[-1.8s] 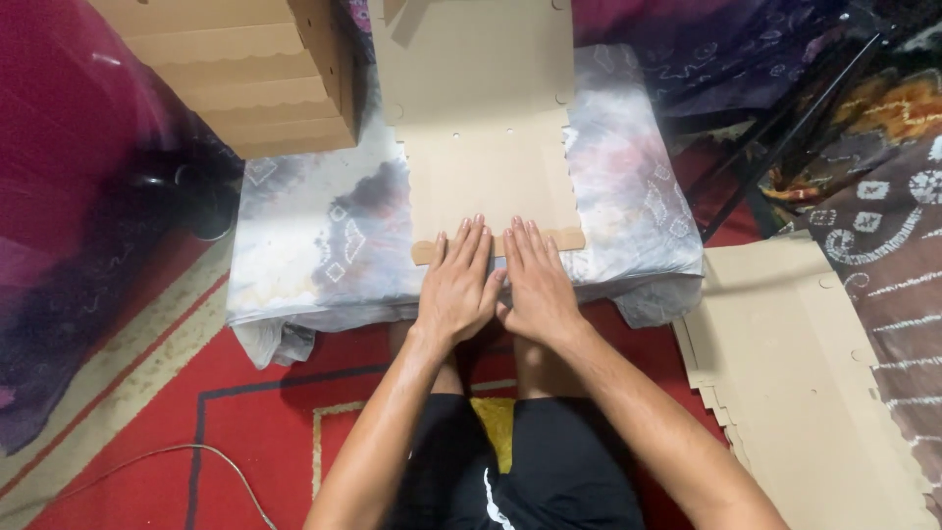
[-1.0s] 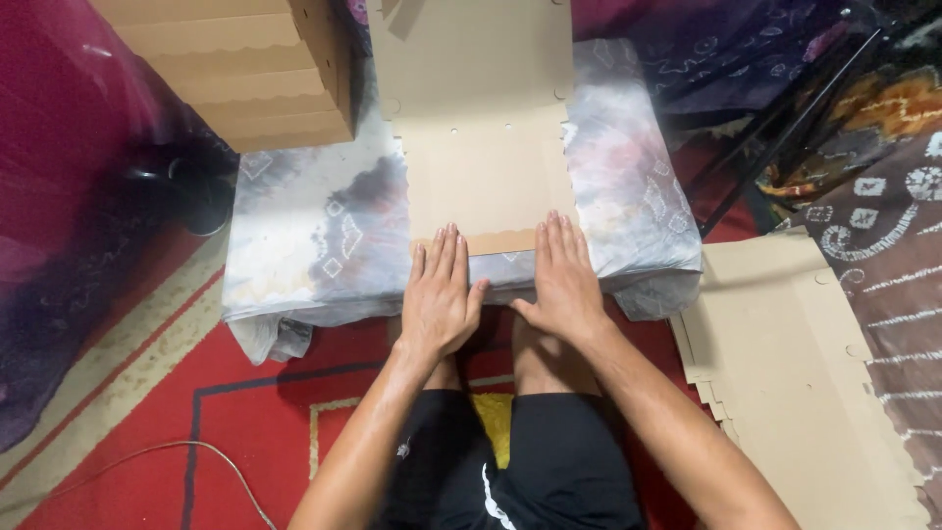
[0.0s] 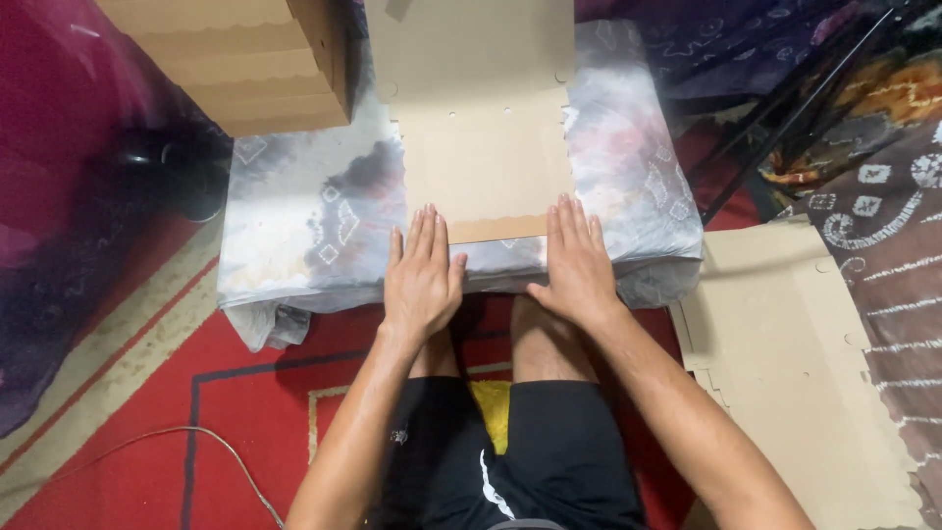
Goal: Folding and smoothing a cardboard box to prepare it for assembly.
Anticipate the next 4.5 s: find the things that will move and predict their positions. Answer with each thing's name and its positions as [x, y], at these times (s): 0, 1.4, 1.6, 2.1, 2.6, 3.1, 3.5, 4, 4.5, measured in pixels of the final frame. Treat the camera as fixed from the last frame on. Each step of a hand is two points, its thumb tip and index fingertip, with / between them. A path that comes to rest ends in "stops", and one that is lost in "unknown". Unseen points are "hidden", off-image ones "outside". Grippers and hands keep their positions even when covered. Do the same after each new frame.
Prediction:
left hand: [466, 257]/[441, 218] [478, 296]/[473, 223] [455, 296]/[439, 222] [461, 292]/[450, 224] [451, 291]/[443, 224] [458, 294]/[447, 224] stops
right hand: [534, 291]/[551, 209] [517, 304]/[517, 221] [534, 302]/[546, 217] [530, 304]/[541, 218] [536, 304]/[553, 217] [532, 304]/[544, 216] [530, 296]/[553, 210] [522, 305]/[537, 215] [484, 307]/[497, 215]

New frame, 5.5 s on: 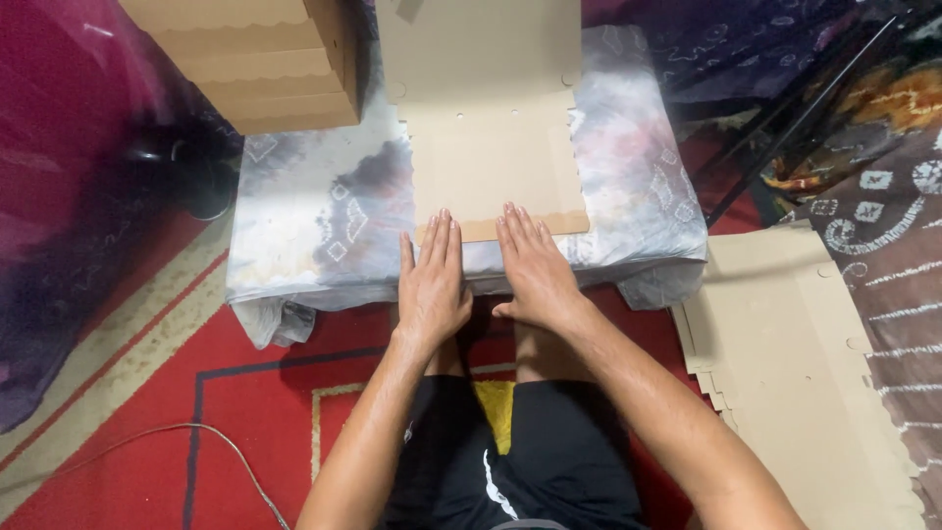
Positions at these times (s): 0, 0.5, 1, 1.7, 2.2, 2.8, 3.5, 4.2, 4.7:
left hand: [465, 293]/[455, 224] [467, 292]/[455, 224] [523, 293]/[538, 223] [539, 302]/[552, 226] [514, 281]/[507, 222] [486, 269]/[471, 217] [489, 299]/[480, 227] [479, 297]/[472, 220] [480, 294]/[471, 219]
right hand: [499, 317]/[499, 221] [533, 315]/[551, 218] [545, 314]/[564, 220] [553, 293]/[593, 190] [554, 318]/[568, 214] [507, 323]/[513, 222] [511, 321]/[518, 222] [520, 309]/[531, 214] [518, 311]/[530, 216]

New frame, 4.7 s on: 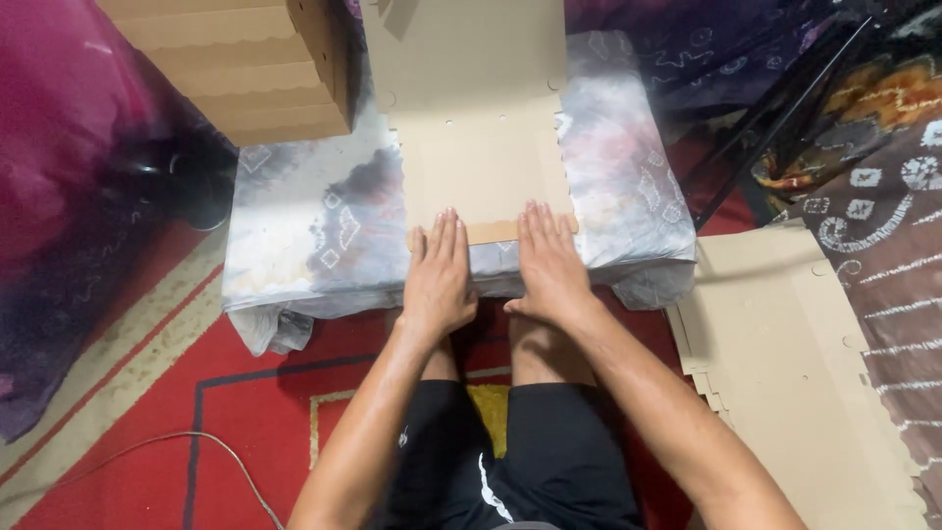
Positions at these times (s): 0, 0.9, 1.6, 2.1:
left hand: [472, 298]/[461, 224] [461, 296]/[445, 224] [490, 295]/[489, 229] [484, 299]/[482, 230]
right hand: [510, 314]/[520, 220] [521, 313]/[532, 217] [499, 316]/[496, 224] [503, 318]/[499, 226]

